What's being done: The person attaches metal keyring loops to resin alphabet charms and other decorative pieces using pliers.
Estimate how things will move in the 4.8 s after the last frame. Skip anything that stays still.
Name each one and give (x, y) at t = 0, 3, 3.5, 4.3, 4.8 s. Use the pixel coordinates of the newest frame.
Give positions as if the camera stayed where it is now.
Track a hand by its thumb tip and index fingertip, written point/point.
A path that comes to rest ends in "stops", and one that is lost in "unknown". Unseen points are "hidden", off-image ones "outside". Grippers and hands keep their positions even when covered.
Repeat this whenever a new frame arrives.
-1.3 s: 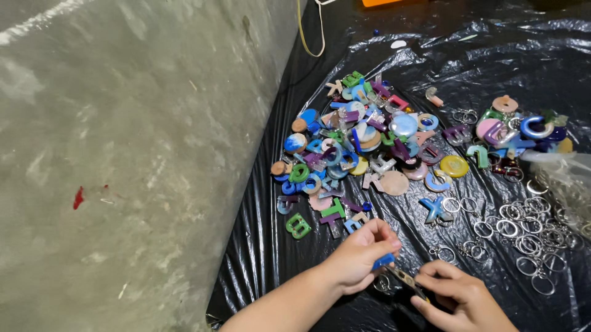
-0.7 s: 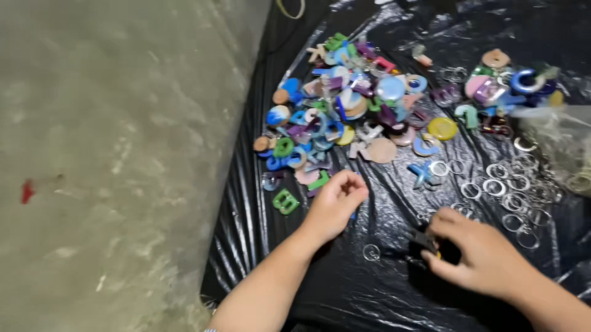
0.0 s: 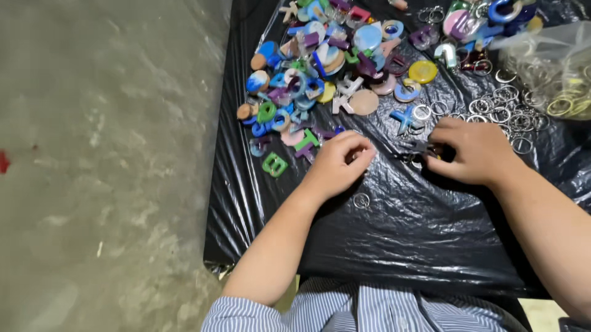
needle-nose pliers with black and yellow handles: (428, 150) (426, 138) (428, 153) (403, 159) (404, 160)
left hand: (372, 151)/(374, 157) (335, 239)/(342, 233) (369, 142)/(360, 139) (371, 149)/(360, 146) (372, 148)/(360, 149)
right hand: (425, 159)/(434, 150) (425, 141)/(432, 128) (414, 166)/(424, 153) (407, 177)/(401, 147) (406, 178)/(400, 152)

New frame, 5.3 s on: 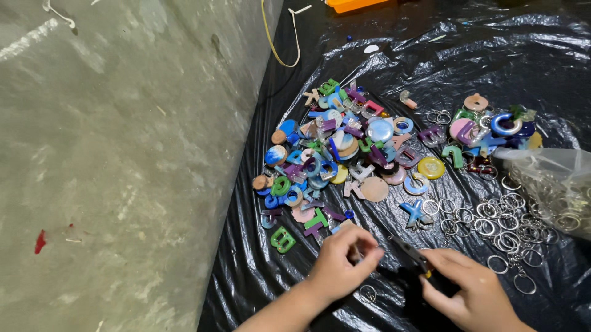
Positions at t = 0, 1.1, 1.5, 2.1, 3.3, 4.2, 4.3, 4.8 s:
needle-nose pliers with black and yellow handles: (418, 260) (431, 257) (434, 247) (414, 268) (414, 268) (417, 268) (417, 269) (411, 271)
metal keyring with short chain: (368, 294) (369, 295) (371, 277) (375, 249) (379, 250) stops
left hand: (380, 253)/(376, 250) (374, 294)/(371, 293) (381, 276)/(386, 273) (371, 250)/(364, 244) (375, 249)/(370, 245) stops
right hand: (422, 282)/(416, 256) (433, 274)/(427, 248) (436, 268)/(432, 244) (415, 287)/(406, 264) (417, 288)/(406, 267) (419, 286)/(410, 262) (419, 288)/(409, 265) (415, 290)/(405, 269)

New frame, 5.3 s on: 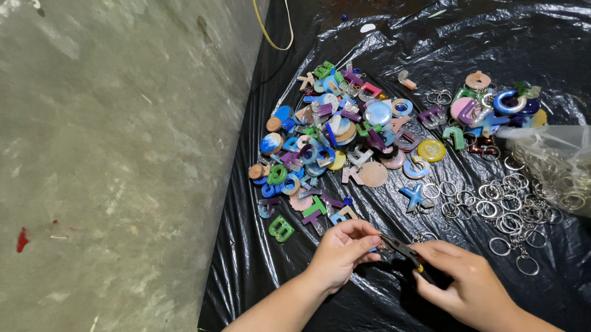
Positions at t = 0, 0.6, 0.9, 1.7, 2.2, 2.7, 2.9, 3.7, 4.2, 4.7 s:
blue resin letter charm: (372, 248) (372, 248) (372, 248) (372, 248) (372, 248) (372, 248) (372, 248) (363, 249) (369, 230) (373, 231)
left hand: (379, 238)/(376, 234) (371, 236)/(363, 225) (370, 234)/(362, 229) (373, 242)/(369, 234) (372, 242)/(370, 218) (374, 243)/(372, 225) (374, 242)/(368, 229) (358, 274)/(376, 240) (366, 242)/(372, 221) (369, 244)/(378, 220)
right hand: (414, 276)/(404, 256) (419, 277)/(404, 256) (416, 280)/(403, 260) (417, 289)/(402, 268) (419, 284)/(404, 265) (419, 283)/(403, 262) (416, 282)/(403, 262) (424, 274)/(413, 252) (427, 274)/(416, 253) (421, 281)/(407, 261)

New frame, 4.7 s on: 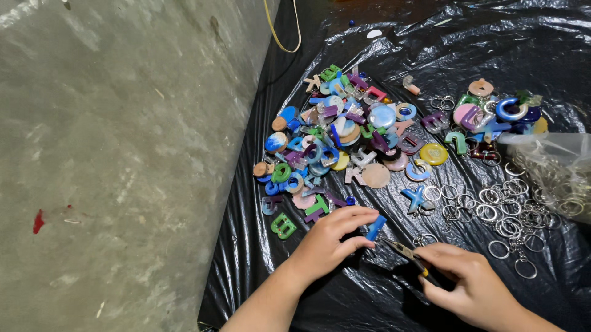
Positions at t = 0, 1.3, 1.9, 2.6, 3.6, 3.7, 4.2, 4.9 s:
needle-nose pliers with black and yellow handles: (416, 260) (420, 258) (414, 261) (409, 266) stops
blue resin letter charm: (376, 229) (384, 236) (380, 242) (371, 245) (366, 246) (366, 247) (369, 248) (373, 249)
metal keyring with short chain: (382, 240) (376, 235) (368, 237) hidden hidden hidden (361, 248) (362, 245)
left hand: (371, 241)/(380, 218) (377, 244)/(378, 223) (378, 242)/(387, 229) (374, 241)/(380, 242) (373, 254)/(377, 249) (372, 257)/(377, 249) (373, 260)/(376, 239) (376, 251)/(377, 228)
right hand: (421, 280)/(408, 261) (422, 278)/(411, 260) (417, 281)/(407, 262) (411, 286)/(403, 264) (416, 292)/(404, 262) (419, 293)/(405, 261) (417, 297)/(402, 266) (410, 289)/(408, 264)

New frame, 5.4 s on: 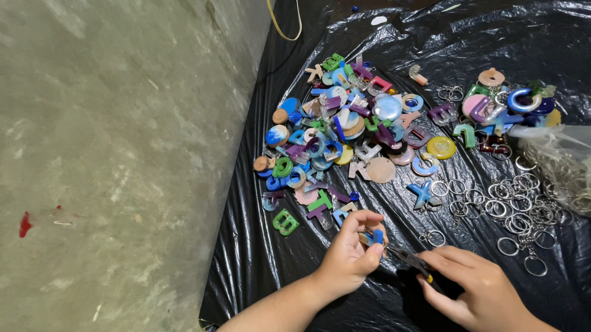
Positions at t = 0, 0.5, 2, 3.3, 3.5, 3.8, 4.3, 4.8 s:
left hand: (382, 246)/(382, 222) (384, 241)/(386, 228) (385, 245)/(381, 243) (391, 255)/(389, 252) (390, 255)/(388, 252) (391, 256)/(389, 253) (387, 251)/(386, 251) (386, 249)/(385, 248)
right hand: (420, 283)/(415, 260) (420, 281)/(418, 262) (418, 279)/(414, 261) (422, 281)/(417, 257) (421, 279)/(416, 257) (420, 282)/(417, 260) (423, 277)/(420, 256) (427, 268)/(425, 248)

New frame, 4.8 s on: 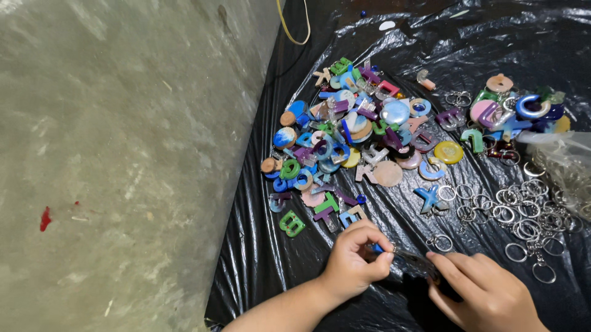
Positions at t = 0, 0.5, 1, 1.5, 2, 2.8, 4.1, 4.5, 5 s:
blue resin letter charm: (378, 248) (376, 254) (375, 255) (375, 252) (378, 254) (378, 258) (376, 244) (377, 245) (396, 238)
left hand: (391, 253)/(390, 252) (389, 256)/(388, 255) (389, 255)/(385, 255) (389, 250)/(381, 251) (392, 253)/(385, 252) (391, 258)/(385, 258) (389, 246)/(387, 245) (390, 249)/(390, 247) (399, 247)/(392, 220)
right hand: (432, 273)/(430, 253) (431, 277)/(430, 257) (425, 276)/(425, 260) (425, 275)/(425, 259) (426, 274)/(429, 258) (429, 282)/(429, 265) (428, 273)/(430, 261) (431, 274)/(432, 263) (434, 274)/(431, 254)

